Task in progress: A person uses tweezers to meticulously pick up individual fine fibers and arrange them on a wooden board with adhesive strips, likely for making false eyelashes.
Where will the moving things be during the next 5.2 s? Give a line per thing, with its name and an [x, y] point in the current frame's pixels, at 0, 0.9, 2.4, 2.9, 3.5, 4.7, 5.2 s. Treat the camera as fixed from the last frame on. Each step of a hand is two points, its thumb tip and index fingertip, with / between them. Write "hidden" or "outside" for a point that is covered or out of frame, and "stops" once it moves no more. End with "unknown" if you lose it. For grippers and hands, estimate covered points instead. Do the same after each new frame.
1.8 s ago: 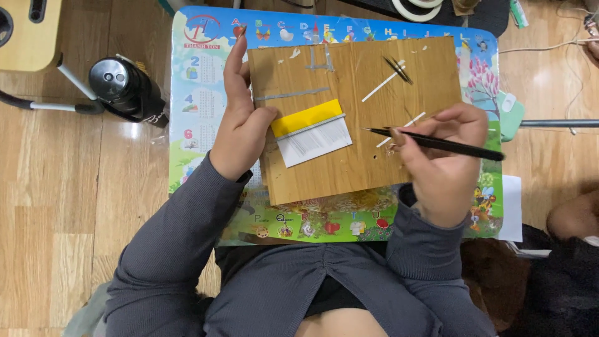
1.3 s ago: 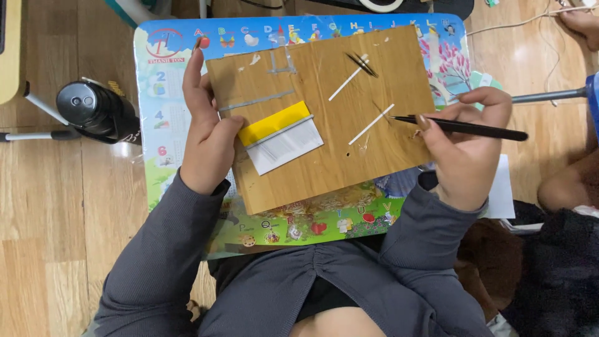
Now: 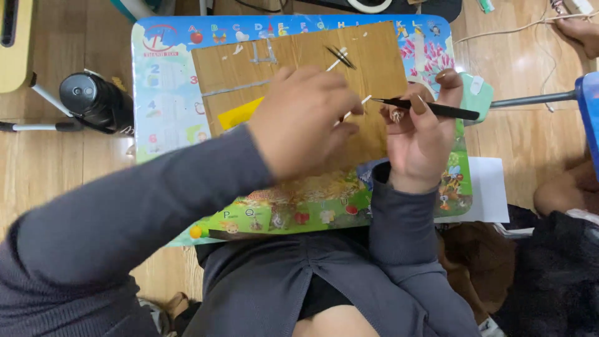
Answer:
black tweezers: [427, 108] [447, 92] [440, 130] [447, 132] [444, 150] [432, 121] [361, 145]
left hand: [354, 127]/[355, 115] [361, 85]/[359, 90] [166, 173]/[166, 165] [174, 169]/[167, 156] [173, 170]/[165, 156] [170, 169]/[162, 158] [170, 169]/[168, 157]
right hand: [414, 97]/[441, 79] [447, 88]/[457, 70] [405, 133]/[432, 105] [412, 135]/[450, 103] [411, 139]/[446, 122] [407, 107]/[439, 91] [332, 142]/[356, 116]

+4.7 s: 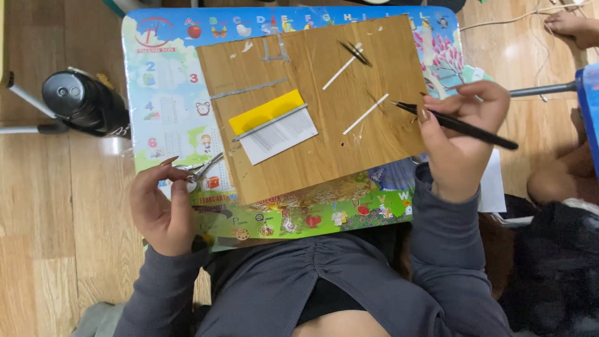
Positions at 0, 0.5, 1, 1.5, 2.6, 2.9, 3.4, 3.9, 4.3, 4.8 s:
black tweezers: [456, 124] [382, 152] [385, 147] [449, 139] [378, 143] [376, 151] [381, 155] [383, 148] [413, 152] [413, 137]
left hand: [176, 181]/[167, 170] [176, 181]/[174, 169] [177, 182]/[173, 170] [176, 182]/[172, 168] [182, 181]/[181, 169] [182, 182]/[181, 170] [185, 183]/[179, 167] [185, 183]/[181, 168] [180, 291]/[220, 253] unknown
right hand: [428, 109]/[464, 94] [350, 148]/[377, 121] [348, 139]/[381, 121] [415, 122]/[460, 115] [345, 136]/[374, 113] [342, 141]/[369, 119] [348, 144]/[377, 124] [352, 137]/[383, 123] [389, 132]/[430, 128] [397, 121]/[428, 116]

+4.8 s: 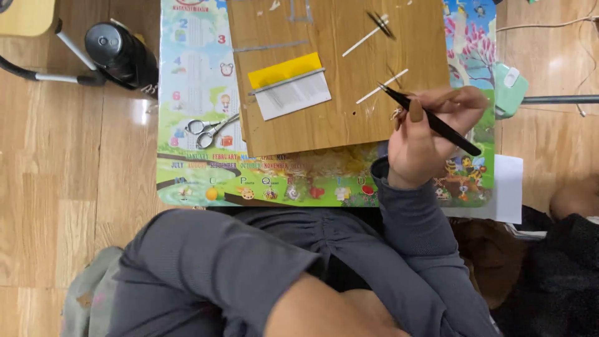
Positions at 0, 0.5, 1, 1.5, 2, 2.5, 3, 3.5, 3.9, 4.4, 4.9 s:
black tweezers: [432, 121] [464, 100] [433, 81] [425, 85] [439, 87] [362, 110] [346, 115] [343, 116] stops
right hand: [418, 103]/[450, 100] [431, 77]/[475, 76] [404, 66]/[432, 51] [399, 70]/[426, 54] [409, 69]/[442, 59] [328, 98]/[352, 80] [314, 104]/[338, 88] stops

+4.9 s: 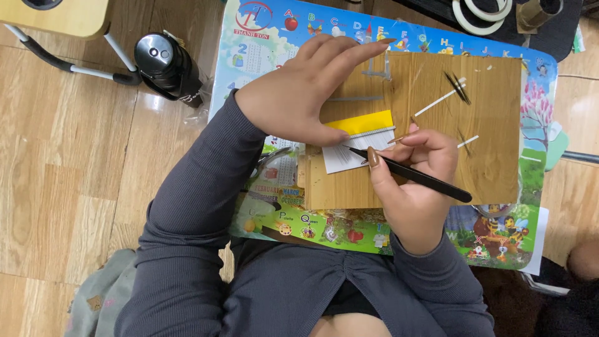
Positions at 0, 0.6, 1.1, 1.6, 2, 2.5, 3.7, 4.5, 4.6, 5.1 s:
black tweezers: [410, 173] [478, 184] [509, 140] [513, 142] [446, 169] [421, 168] [418, 168] [419, 168] [427, 170] [537, 179]
left hand: [342, 136]/[382, 48] [342, 133]/[382, 45] [347, 121]/[383, 42] [346, 120]/[381, 42] [349, 105]/[379, 36] [348, 104]/[380, 38] [337, 113]/[380, 39] [341, 136]/[380, 44] [343, 136]/[381, 45] [367, 63]/[369, 15]
right hand: [377, 156]/[408, 144] [439, 154]/[492, 151] [482, 123]/[538, 103] [484, 120]/[534, 110] [408, 149]/[447, 134] [383, 149]/[418, 135] [381, 149]/[415, 135] [385, 151]/[419, 135] [391, 153]/[427, 136] [502, 156]/[559, 154]

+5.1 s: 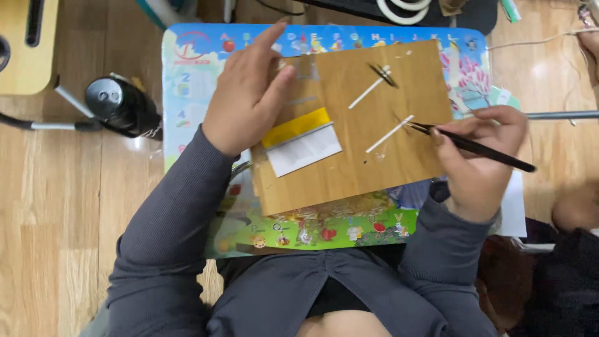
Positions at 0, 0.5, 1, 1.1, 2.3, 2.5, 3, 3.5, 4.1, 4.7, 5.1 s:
black tweezers: [472, 146] [471, 147] [470, 149] [470, 149] [460, 148] [463, 147] [461, 154] [450, 158] [468, 154] [466, 154] [455, 156]
right hand: [438, 131]/[484, 119] [439, 134]/[479, 114] [439, 135]/[478, 115] [439, 136]/[478, 115] [424, 136]/[465, 115] [430, 133]/[470, 118] [425, 139]/[465, 123] [413, 144]/[454, 128] [431, 138]/[471, 121] [430, 138]/[468, 119] [417, 142]/[459, 128]

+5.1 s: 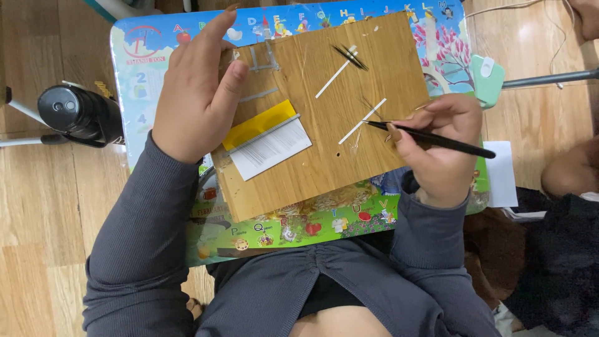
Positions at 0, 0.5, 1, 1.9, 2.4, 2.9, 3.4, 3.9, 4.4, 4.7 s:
black tweezers: [431, 139] [419, 139] [415, 138] [419, 153] [429, 153] [388, 179] [398, 176] [388, 139] [388, 137] [409, 148]
right hand: [391, 127]/[433, 108] [382, 132]/[419, 112] [380, 132]/[417, 111] [384, 141]/[417, 120] [387, 142]/[430, 126] [352, 173]/[378, 153] [363, 171]/[384, 151] [356, 122]/[387, 114] [359, 120]/[384, 111] [383, 129]/[416, 118]

